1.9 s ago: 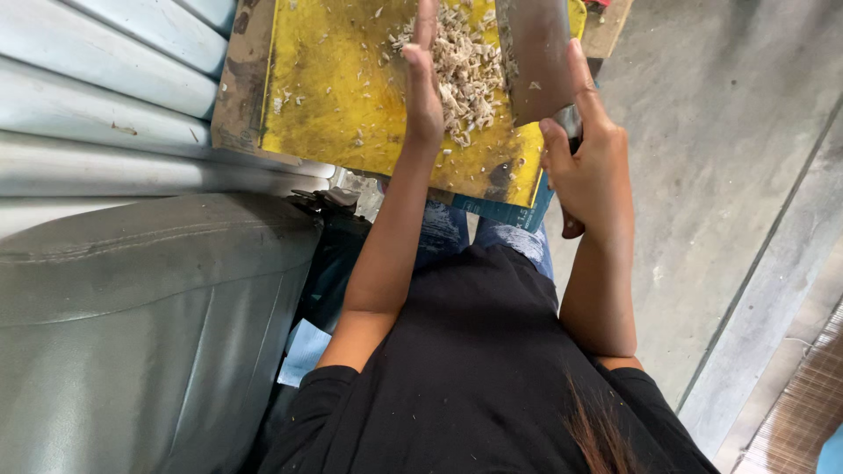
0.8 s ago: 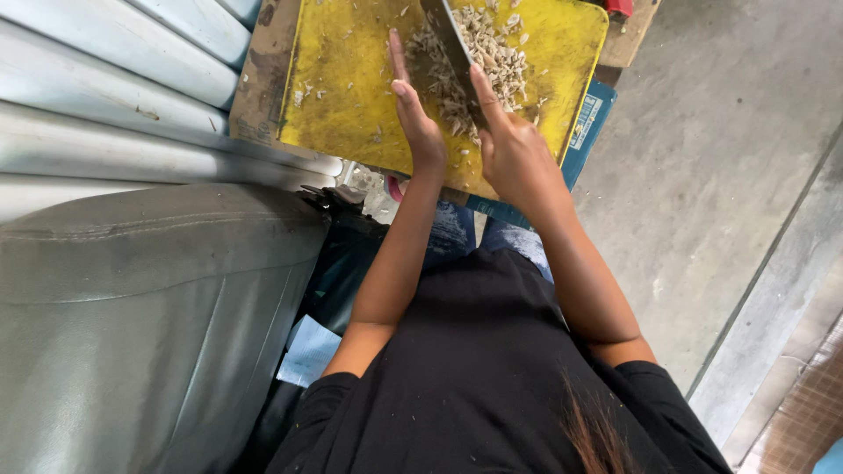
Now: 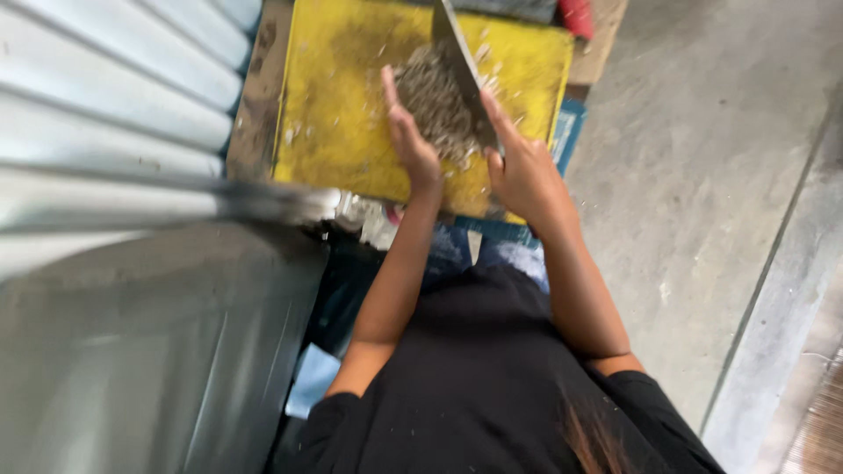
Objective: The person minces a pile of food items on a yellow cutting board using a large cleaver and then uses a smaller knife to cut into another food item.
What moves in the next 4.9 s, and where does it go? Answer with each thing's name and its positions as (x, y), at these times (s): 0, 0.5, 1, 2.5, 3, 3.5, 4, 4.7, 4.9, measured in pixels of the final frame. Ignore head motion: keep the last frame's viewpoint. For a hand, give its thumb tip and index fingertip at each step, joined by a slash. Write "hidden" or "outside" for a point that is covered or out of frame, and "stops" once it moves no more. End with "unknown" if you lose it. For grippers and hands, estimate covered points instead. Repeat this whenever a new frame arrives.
large steel cleaver: (469, 90) (481, 70) (479, 69) (473, 84) (457, 79) (441, 93) (437, 87) (420, 90) (409, 83)
left hand: (393, 117)/(383, 73) (413, 106)/(399, 67) (385, 105)/(362, 62) (389, 101)/(376, 58) (371, 101)/(364, 61) (367, 109)/(358, 63) (368, 112)/(358, 71) (364, 117)/(351, 73) (355, 119)/(330, 82)
right hand: (494, 159)/(489, 91) (495, 152)/(511, 76) (491, 136)/(502, 61) (488, 150)/(495, 79) (476, 150)/(479, 80) (467, 163)/(466, 92) (462, 165)/(456, 97) (453, 172)/(441, 105) (453, 169)/(434, 105)

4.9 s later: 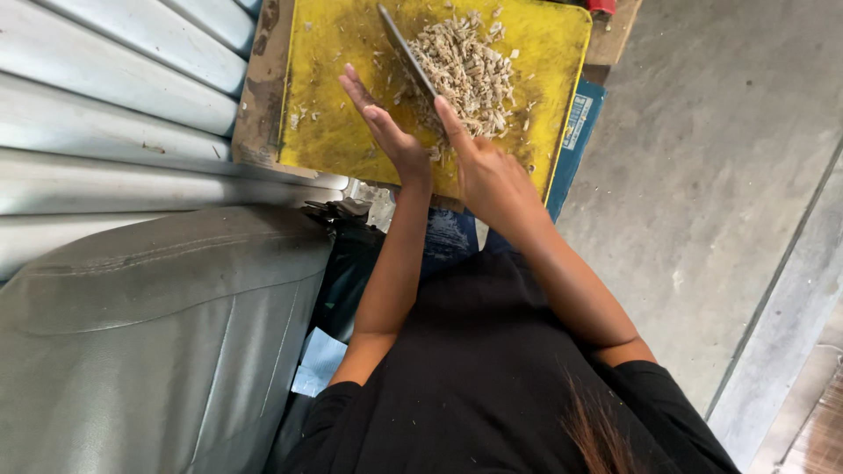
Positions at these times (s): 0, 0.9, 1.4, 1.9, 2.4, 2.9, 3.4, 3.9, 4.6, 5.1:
large steel cleaver: (421, 76) (525, 76) (570, 86) (534, 91) (498, 92) (476, 86) (487, 82) (474, 85) (440, 87) (479, 75)
pile of minced food: (464, 76) (464, 76) (494, 62) (491, 75) (459, 87) (447, 85) stops
left hand: (367, 114)/(341, 77) (426, 107)/(394, 45) (487, 124)/(411, 66) (459, 90)/(430, 39) (414, 87)/(406, 42) (410, 104)/(401, 56) (407, 95)/(404, 48) (398, 92)/(397, 44) (390, 110)/(374, 67) (397, 83)/(393, 37)
right hand: (467, 164)/(447, 98) (538, 139)/(555, 64) (575, 138)/(608, 73) (539, 133)/(570, 75) (515, 155)/(520, 88) (495, 151)/(500, 79) (504, 140)/(512, 66) (500, 160)/(501, 89) (481, 163)/(463, 96) (500, 138)/(497, 63)

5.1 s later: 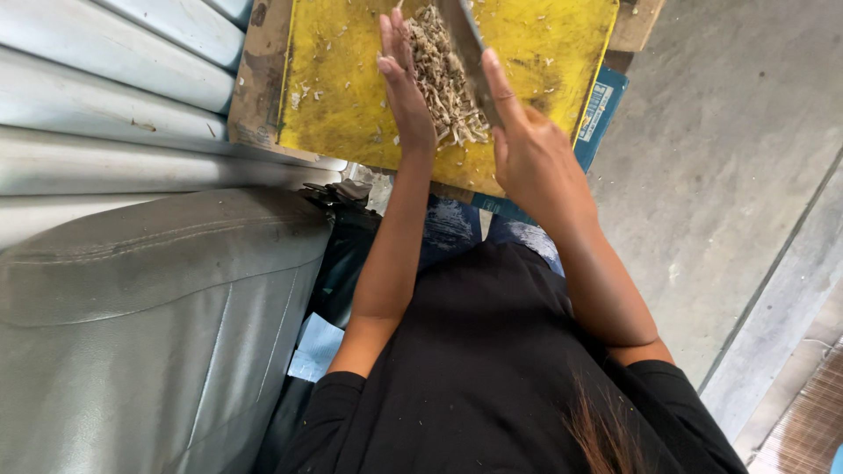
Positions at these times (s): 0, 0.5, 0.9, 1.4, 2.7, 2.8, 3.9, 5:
large steel cleaver: (474, 63) (469, 57) (446, 58) (442, 55) (461, 74) (465, 75) (561, 104) (487, 59)
pile of minced food: (443, 76) (443, 76) (443, 76) (443, 76) (443, 76) (443, 76) (493, 65) (470, 62)
left hand: (387, 67)/(384, 16) (387, 77)/(379, 27) (386, 83)/(379, 34) (378, 87)/(360, 40) (377, 102)/(370, 46) (377, 104)/(366, 49) (517, 93)/(486, 2) (427, 72)/(416, 41)
right hand: (494, 132)/(494, 51) (496, 131)/(494, 58) (487, 136)/(469, 58) (479, 136)/(455, 66) (487, 148)/(483, 74) (486, 146)/(482, 72) (566, 162)/(593, 93) (512, 144)/(514, 72)

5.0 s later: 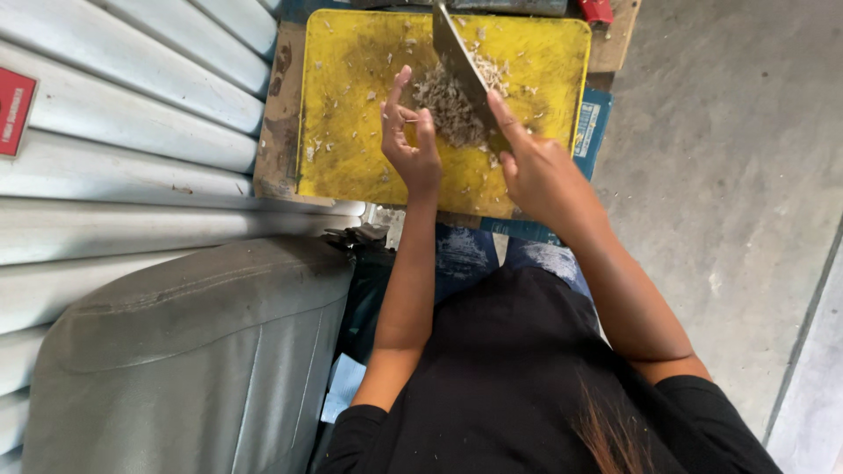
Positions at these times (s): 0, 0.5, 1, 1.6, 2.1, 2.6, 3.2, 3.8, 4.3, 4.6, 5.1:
large steel cleaver: (476, 90) (462, 85) (438, 92) (495, 83) (480, 94) (503, 101) (504, 89) (495, 90) (478, 95) (450, 104) (462, 93)
left hand: (423, 108)/(410, 83) (409, 101)/(388, 100) (379, 121)/(362, 86) (393, 84)/(390, 41) (397, 95)/(378, 64) (401, 97)/(387, 61) (397, 102)/(392, 60) (393, 105)/(389, 65) (384, 119)/(372, 80) (377, 125)/(358, 89) (385, 123)/(370, 86)
right hand: (510, 162)/(502, 98) (488, 150)/(481, 79) (478, 155)/(461, 88) (515, 143)/(513, 70) (506, 152)/(500, 72) (526, 148)/(520, 82) (533, 147)/(530, 79) (516, 139)/(512, 70) (509, 159)/(498, 97) (485, 161)/(470, 97) (490, 153)/(477, 84)

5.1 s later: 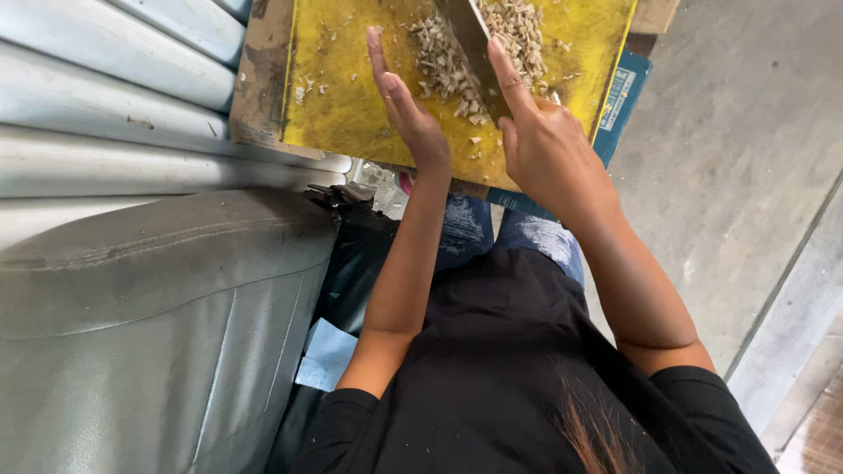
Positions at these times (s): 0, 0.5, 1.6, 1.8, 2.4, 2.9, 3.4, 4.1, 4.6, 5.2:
large steel cleaver: (481, 55) (480, 55) (489, 42) (511, 41) (502, 52) (527, 43) (518, 34) (602, 104) (539, 58) (602, 45)
pile of minced food: (472, 55) (472, 55) (472, 55) (472, 55) (472, 55) (472, 55) (472, 55) (491, 42) (484, 44) (497, 56)
left hand: (386, 82)/(370, 34) (387, 80)/(372, 35) (396, 69)/(389, 19) (398, 63)/(392, 13) (405, 50)/(395, 4) (417, 54)/(406, 2) (420, 51)/outside (520, 96)/(439, 27) (437, 30)/outside (489, 9)/(506, 29)
right hand: (502, 130)/(501, 46) (505, 127)/(510, 39) (514, 118)/(516, 30) (529, 116)/(537, 27) (530, 140)/(533, 53) (536, 120)/(546, 27) (542, 123)/(548, 40) (590, 172)/(641, 114) (553, 134)/(589, 51) (604, 122)/(653, 31)

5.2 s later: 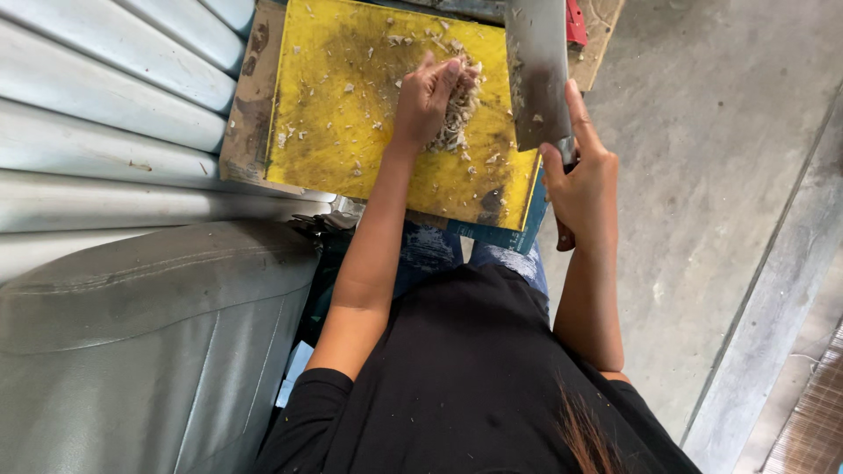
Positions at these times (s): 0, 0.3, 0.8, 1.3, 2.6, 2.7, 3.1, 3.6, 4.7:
large steel cleaver: (540, 92) (513, 84) (467, 87) (457, 83) (407, 93) (407, 95) (416, 96) (432, 88) (422, 88)
pile of minced food: (456, 100) (446, 87) stops
left hand: (454, 64)/(471, 78) (411, 63)/(421, 38) (419, 79)/(398, 56) (384, 102)/(376, 59) (345, 127)/(322, 78) (338, 130)/(320, 82) (350, 119)/(331, 71) (354, 106)/(336, 65) (357, 108)/(338, 67)
right hand: (548, 151)/(576, 82) (517, 139)/(536, 71) (488, 144)/(489, 72) (481, 152)/(476, 89) (442, 165)/(432, 105) (447, 169)/(431, 103) (454, 164)/(439, 96) (457, 157)/(445, 93) (453, 161)/(440, 100)

